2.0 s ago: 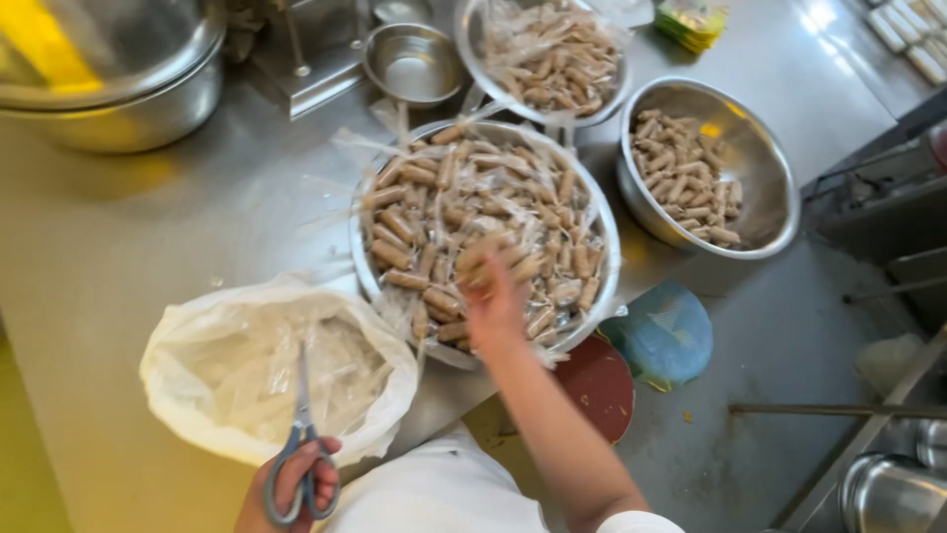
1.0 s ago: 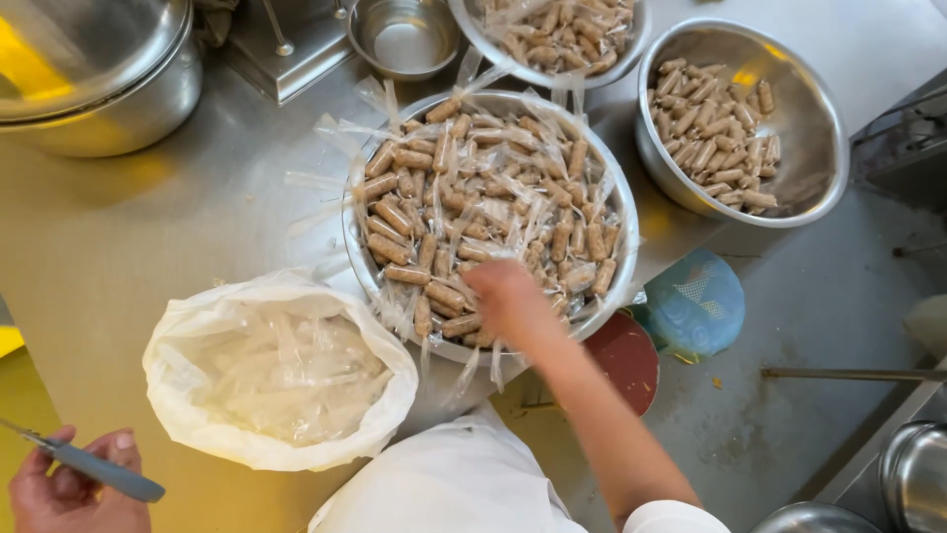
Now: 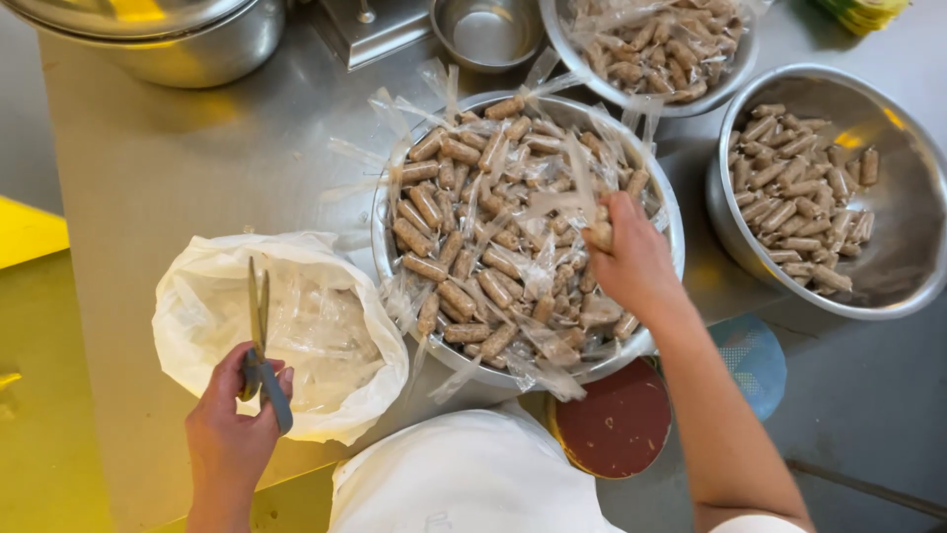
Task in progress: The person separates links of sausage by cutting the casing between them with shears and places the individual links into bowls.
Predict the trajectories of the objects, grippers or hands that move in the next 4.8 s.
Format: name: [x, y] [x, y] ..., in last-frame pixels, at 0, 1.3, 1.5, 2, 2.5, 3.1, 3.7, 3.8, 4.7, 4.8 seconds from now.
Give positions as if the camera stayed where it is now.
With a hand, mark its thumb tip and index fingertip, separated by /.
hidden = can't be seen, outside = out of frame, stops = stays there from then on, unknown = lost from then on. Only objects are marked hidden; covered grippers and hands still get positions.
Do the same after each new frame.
gray-handled scissors: [260, 355] [344, 326] [280, 339] [292, 422] [274, 428] [274, 442] [284, 431] [282, 438] [286, 445] [288, 438]
bunch of sausage links: [601, 231] [642, 174] [656, 170] [382, 301] [354, 337] [343, 347] [342, 363] [347, 357] [332, 284] [335, 284]
left hand: [287, 378]/[255, 346] [359, 356]/[338, 312] [319, 361]/[305, 343] [286, 474]/[273, 483] [279, 475]/[271, 475] [274, 494]/[271, 495] [288, 476]/[286, 477] [283, 487]/[285, 488] [291, 491]/[311, 505] [299, 479]/[315, 494]
right hand: [587, 241]/[595, 219] [626, 176]/[655, 166] [640, 164]/[659, 167] [368, 338]/[372, 283] [355, 375]/[344, 320] [339, 384]/[336, 331] [346, 386]/[334, 350] [354, 382]/[342, 345] [325, 265]/[322, 252] [328, 270]/[327, 254]

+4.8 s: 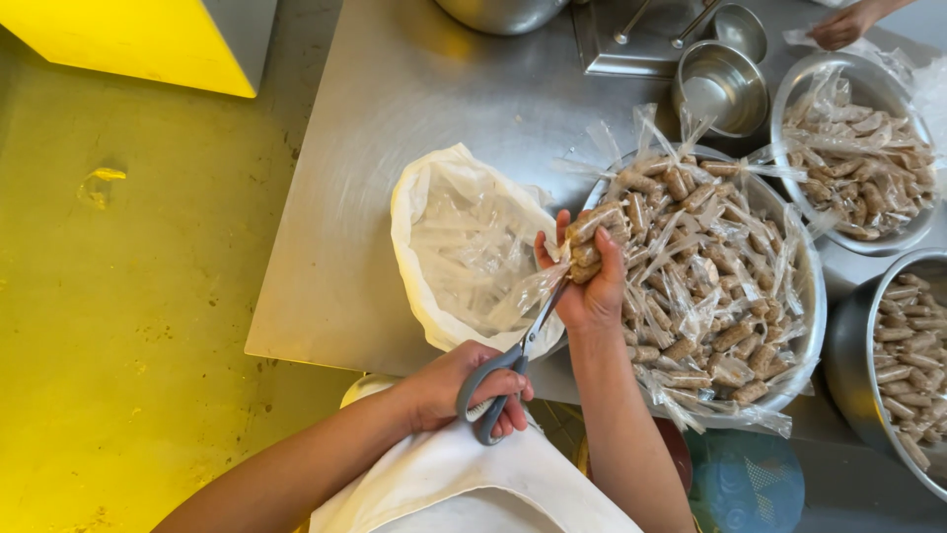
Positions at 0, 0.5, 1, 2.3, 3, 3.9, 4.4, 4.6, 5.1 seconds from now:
gray-handled scissors: [522, 345] [518, 338] [521, 332] [501, 321] [376, 215] [367, 228] [337, 199] [392, 199] [494, 255]
white plastic bag of casing scraps: [476, 252] [476, 252] [476, 252] [476, 252] [479, 258] [459, 256] [450, 253] stops
bunch of sausage links: [589, 244] [579, 254] [576, 261] [595, 276] hidden hidden hidden hidden hidden
left hand: [526, 381]/[524, 400] [525, 369]/[523, 387] [528, 365]/[523, 381] [503, 347]/[504, 370] [401, 241]/[361, 209] [376, 260]/[356, 234] [359, 230]/[333, 191] [408, 230]/[391, 190] [492, 280]/[500, 236]
right hand: [597, 231]/[593, 218] [579, 243]/[588, 236] [569, 250]/[576, 249] [583, 268]/[577, 269] [564, 226]/[570, 202] [546, 238]/[557, 202] [641, 236]/[637, 226] [698, 349]/[693, 348] [750, 343]/[761, 356]

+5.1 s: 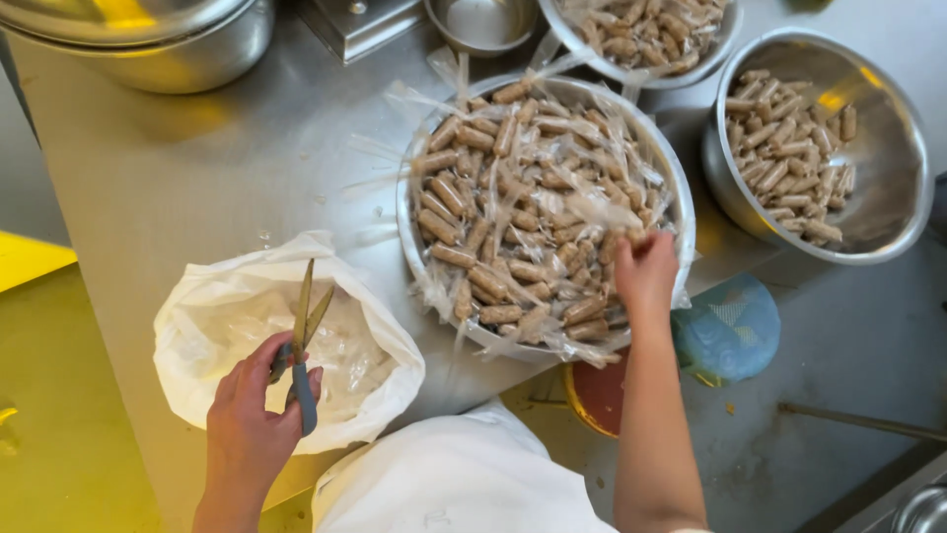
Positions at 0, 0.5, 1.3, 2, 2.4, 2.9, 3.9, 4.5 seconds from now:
gray-handled scissors: [297, 355] [384, 369] [425, 376] [444, 362] [379, 386] [319, 446] [328, 455] [320, 448]
bunch of sausage links: [633, 243] [666, 209] [718, 161] [622, 179] [531, 253] [530, 219] [372, 346] [370, 362]
left hand: [314, 378]/[289, 337] [392, 389]/[376, 348] [417, 406]/[415, 362] [415, 402]/[437, 345] [396, 404]/[371, 368] [353, 484]/[336, 453] [336, 504]/[332, 498] [331, 498]/[333, 492]
right hand: [625, 241]/[641, 247] [654, 204]/[676, 199] [684, 183]/[701, 160] [617, 197]/[616, 185] [536, 288]/[525, 256] [503, 250]/[531, 203] [383, 380]/[370, 337] [393, 396]/[365, 362]

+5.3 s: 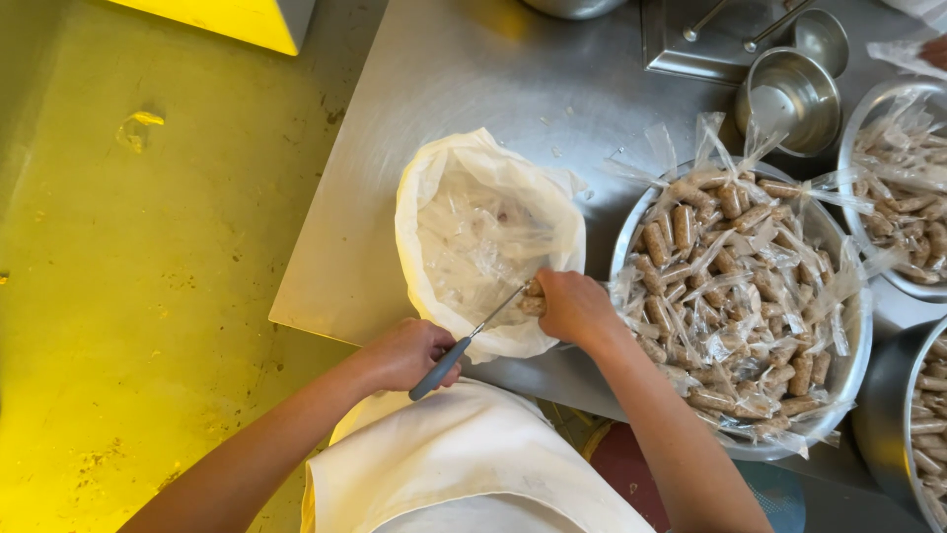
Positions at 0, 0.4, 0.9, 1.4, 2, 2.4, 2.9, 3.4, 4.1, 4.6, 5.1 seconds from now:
gray-handled scissors: [471, 336] [464, 317] [528, 338] [514, 334] [510, 337] [509, 333] [504, 326] [472, 303] [550, 306] [542, 304] [573, 298]
bunch of sausage links: [533, 298] [563, 259] [595, 217] [591, 234] [593, 245] [585, 252] [579, 259] [862, 350] hidden hidden hidden
bunch of sausage links: hidden hidden hidden hidden hidden hidden hidden hidden [820, 344] [783, 205] [783, 186]
left hand: [457, 372]/[454, 366] [466, 355]/[471, 366] [530, 371]/[531, 391] [521, 364]/[522, 382] [518, 373]/[515, 389] [515, 366]/[515, 380] [507, 360]/[509, 372] [474, 326]/[481, 343] [555, 328]/[556, 342] [551, 324]/[553, 336] [587, 320]/[583, 332]
right hand: [544, 319]/[541, 296] [543, 295]/[552, 266] [592, 203]/[593, 204] [593, 215]/[589, 222] [589, 224]/[595, 241] [583, 234]/[590, 251] [579, 241]/[585, 255] [908, 354]/[891, 337] [820, 349]/[824, 348] [765, 225]/[782, 188] [779, 195]/[784, 180]

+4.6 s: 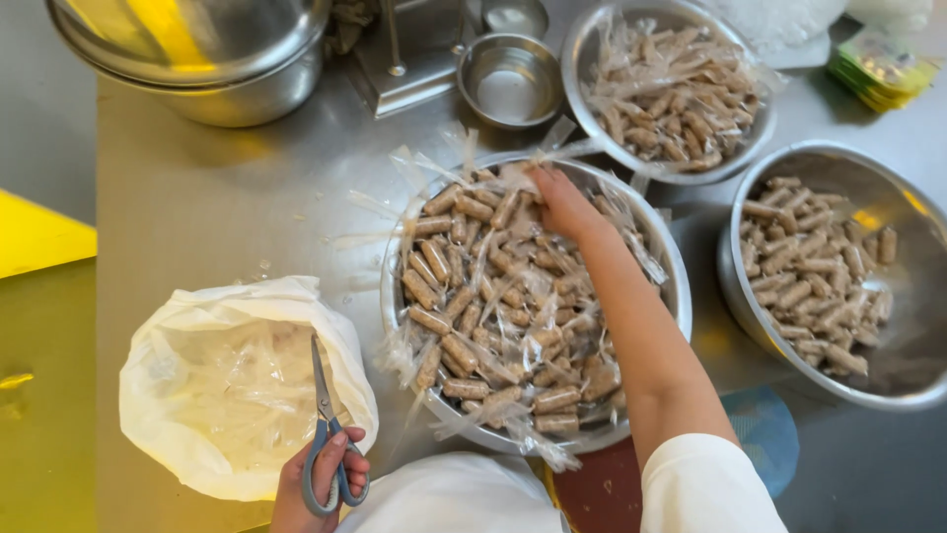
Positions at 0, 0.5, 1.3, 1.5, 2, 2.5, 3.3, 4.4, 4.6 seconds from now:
gray-handled scissors: [327, 416] [352, 395] [365, 399] [378, 400] [371, 406] [368, 412] [313, 476] [258, 494] [263, 489]
bunch of sausage links: [533, 184] [517, 170] [565, 299] [564, 290] [586, 276] [569, 256] [413, 324] [323, 399] [313, 412]
left hand: [342, 433]/[362, 436] [368, 411]/[385, 417] [382, 419]/[395, 424] [397, 424]/[406, 428] [390, 429]/[401, 431] [388, 437]/[395, 434] outside/[315, 500] outside outside
right hand: [532, 207]/[521, 171] [518, 180]/[515, 165] [555, 323]/[541, 284] [566, 315]/[559, 271] [587, 296]/[585, 253] [583, 278]/[574, 235] [398, 383]/[404, 311] [316, 444]/[321, 388] [306, 454]/[310, 397]

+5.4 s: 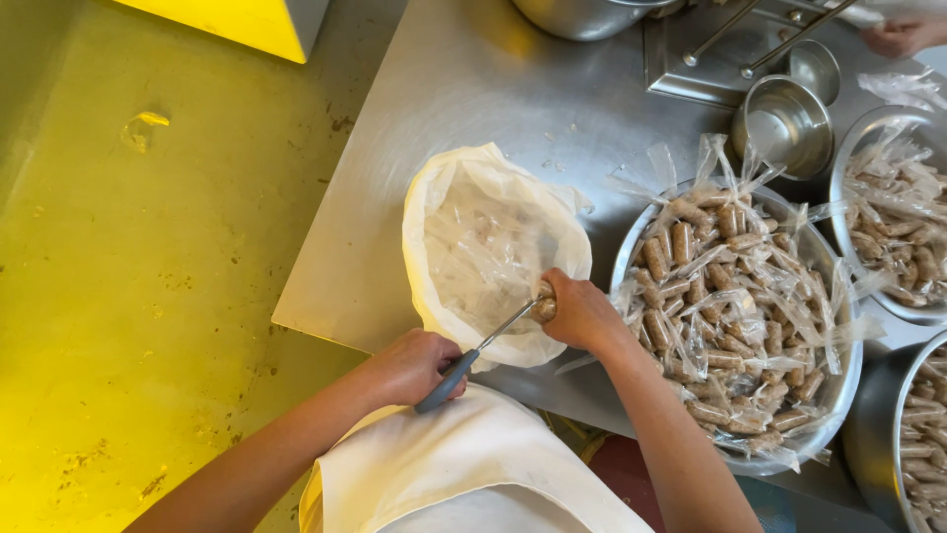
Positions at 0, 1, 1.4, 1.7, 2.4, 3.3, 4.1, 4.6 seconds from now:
gray-handled scissors: [478, 349] [534, 349] [529, 348] [525, 351] [528, 349] [527, 339] [510, 336] [489, 323]
bunch of sausage links: [543, 303] [596, 242] [596, 255] [595, 257] [589, 260] [582, 276] [584, 272] [659, 309]
left hand: [464, 390]/[458, 381] [530, 384]/[530, 406] [528, 380]/[533, 405] [526, 378]/[525, 403] [524, 383]/[529, 408] [529, 366]/[536, 392] [513, 365]/[517, 388] [493, 344]/[498, 363]
right hand: [544, 326]/[542, 291] [605, 231]/[602, 217] [604, 246]/[600, 232] [604, 248]/[601, 232] [610, 264]/[587, 230] [606, 284]/[593, 238] [600, 265]/[604, 249] [694, 304]/[686, 287]

